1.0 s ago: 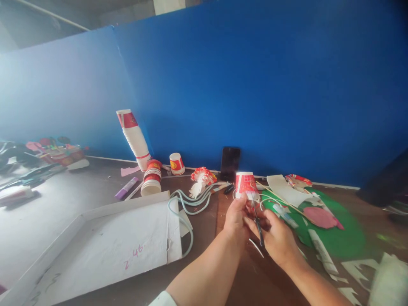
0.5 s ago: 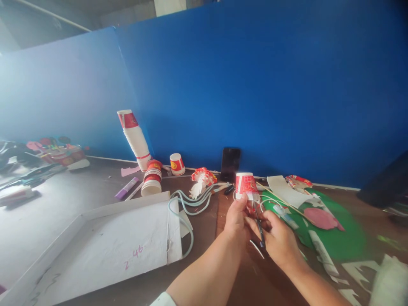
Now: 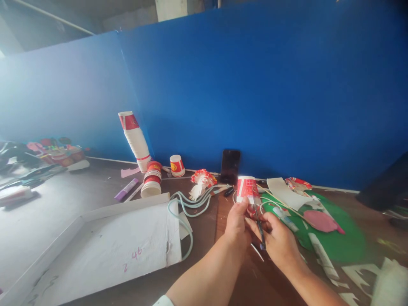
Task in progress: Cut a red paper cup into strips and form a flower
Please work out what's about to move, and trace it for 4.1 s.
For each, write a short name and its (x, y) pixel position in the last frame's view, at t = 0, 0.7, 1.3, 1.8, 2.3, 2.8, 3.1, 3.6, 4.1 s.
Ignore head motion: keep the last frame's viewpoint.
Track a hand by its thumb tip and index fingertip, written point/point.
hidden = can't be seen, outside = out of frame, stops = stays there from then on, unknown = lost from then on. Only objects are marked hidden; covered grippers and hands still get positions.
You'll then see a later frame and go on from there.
red and white paper cup: (247, 190) (252, 192) (256, 194) (254, 193) (255, 194) (254, 193) (250, 191) (245, 188) (245, 188)
black-handled scissors: (259, 225) (262, 222) (265, 219) (264, 218) (265, 218) (267, 217) (262, 220) (258, 225) (256, 229)
left hand: (245, 196)/(247, 208) (250, 199)/(251, 209) (252, 201)/(254, 209) (249, 199)/(257, 212) (250, 199)/(257, 213) (247, 201)/(254, 212) (244, 198)/(248, 210) (239, 193)/(242, 206) (241, 194)/(244, 205)
right hand: (249, 222)/(253, 221) (251, 220)/(258, 223) (253, 216)/(259, 220) (253, 218)/(256, 217) (252, 215)/(259, 220) (254, 214)/(260, 219) (251, 218)/(253, 218) (247, 223)/(252, 220) (248, 224)/(250, 220)

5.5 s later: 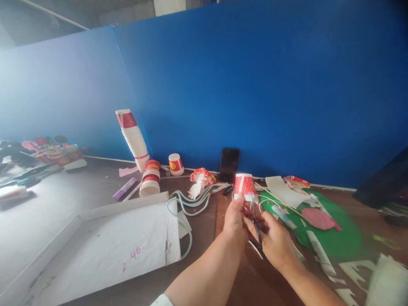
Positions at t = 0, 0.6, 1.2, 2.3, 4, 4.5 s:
red and white paper cup: (245, 187) (244, 187) (251, 191) (255, 193) (245, 187) (245, 188)
black-handled scissors: (256, 224) (256, 224) (262, 219) (265, 218) (256, 225) (256, 225)
left hand: (240, 192)/(243, 203) (241, 193)/(244, 204) (248, 197)/(250, 207) (253, 201)/(253, 209) (241, 193)/(245, 203) (243, 195)/(245, 203)
right hand: (246, 221)/(249, 218) (246, 220)/(250, 220) (251, 219)/(256, 219) (252, 216)/(259, 219) (248, 223)/(249, 216) (248, 223)/(249, 216)

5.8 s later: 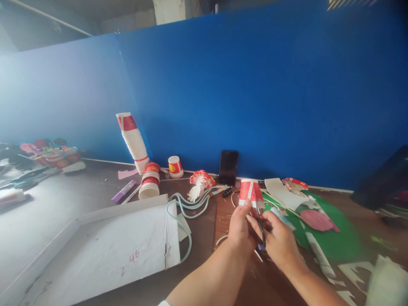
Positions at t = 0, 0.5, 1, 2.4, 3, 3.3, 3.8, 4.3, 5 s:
black-handled scissors: (259, 221) (260, 221) (261, 220) (266, 220) (268, 219) (261, 224) stops
right hand: (250, 221)/(256, 224) (249, 219)/(255, 223) (251, 218)/(255, 220) (252, 216)/(258, 222) (255, 212)/(258, 214) (248, 219)/(249, 218) (247, 220)/(249, 219) stops

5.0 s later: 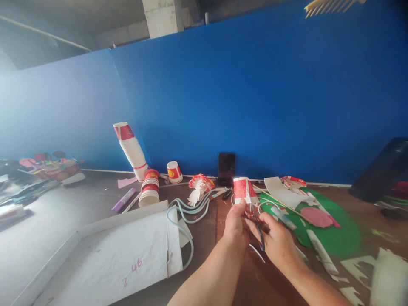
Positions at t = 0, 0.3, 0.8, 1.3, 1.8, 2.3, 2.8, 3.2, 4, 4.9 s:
red and white paper cup: (244, 190) (244, 190) (249, 192) (249, 192) (252, 194) (253, 194) (253, 193) (251, 193) (242, 190) (243, 190)
black-handled scissors: (258, 225) (258, 226) (260, 222) (260, 222) (264, 220) (265, 218) (266, 218) (266, 219) (256, 228) (256, 227)
left hand: (243, 199)/(245, 207) (243, 199)/(248, 210) (248, 202)/(255, 209) (248, 202)/(254, 209) (252, 204)/(256, 210) (253, 204)/(254, 211) (254, 204)/(254, 209) (248, 200)/(255, 210) (240, 198)/(246, 206) (242, 197)/(248, 206)
right hand: (249, 222)/(250, 223) (247, 221)/(250, 223) (249, 221)/(256, 225) (249, 221)/(256, 224) (253, 219)/(258, 222) (253, 218)/(257, 220) (255, 216)/(261, 219) (254, 217)/(257, 217) (246, 225)/(247, 221) (248, 226)/(249, 221)

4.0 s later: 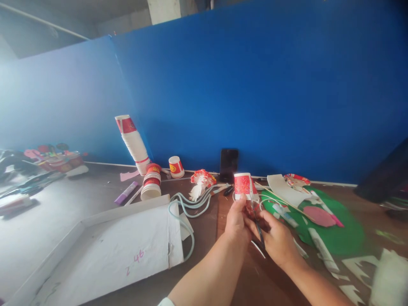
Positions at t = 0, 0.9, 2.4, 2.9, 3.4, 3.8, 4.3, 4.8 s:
red and white paper cup: (244, 186) (246, 187) (243, 186) (250, 189) (250, 189) (253, 191) (255, 192) (256, 193)
black-handled scissors: (258, 224) (257, 223) (257, 223) (261, 219) (261, 218) (265, 219) stops
left hand: (242, 194)/(248, 202) (244, 194)/(250, 202) (242, 193)/(247, 203) (248, 197)/(253, 207) (246, 196)/(253, 206) (251, 198)/(258, 207) (251, 197)/(258, 208) (253, 198)/(257, 212)
right hand: (248, 221)/(249, 217) (249, 222)/(250, 218) (247, 222)/(249, 220) (251, 219)/(254, 219) (250, 219)/(254, 220) (253, 216)/(257, 219) (253, 215)/(258, 219) (254, 214)/(260, 220)

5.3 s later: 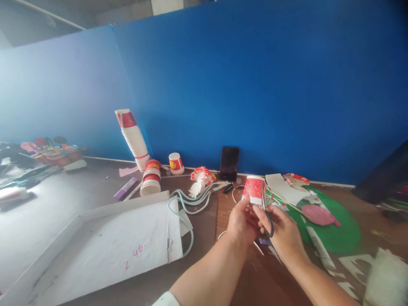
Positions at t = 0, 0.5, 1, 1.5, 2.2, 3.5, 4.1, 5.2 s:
red and white paper cup: (255, 190) (246, 184) (247, 184) (247, 183) (248, 184) (247, 184) (252, 187) (254, 188)
black-handled scissors: (268, 215) (259, 221) (256, 223) (258, 222) (257, 221) (259, 220) (263, 217) (265, 215)
left hand: (247, 195)/(253, 207) (240, 190)/(243, 201) (240, 189)/(246, 201) (242, 190)/(247, 199) (243, 190)/(250, 201) (244, 193)/(248, 203) (248, 195)/(251, 204) (249, 196)/(255, 203)
right hand: (255, 210)/(258, 213) (247, 218)/(248, 213) (247, 219)/(248, 215) (247, 219)/(249, 214) (247, 218)/(249, 211) (249, 216)/(250, 215) (252, 214)/(257, 217) (254, 213)/(255, 212)

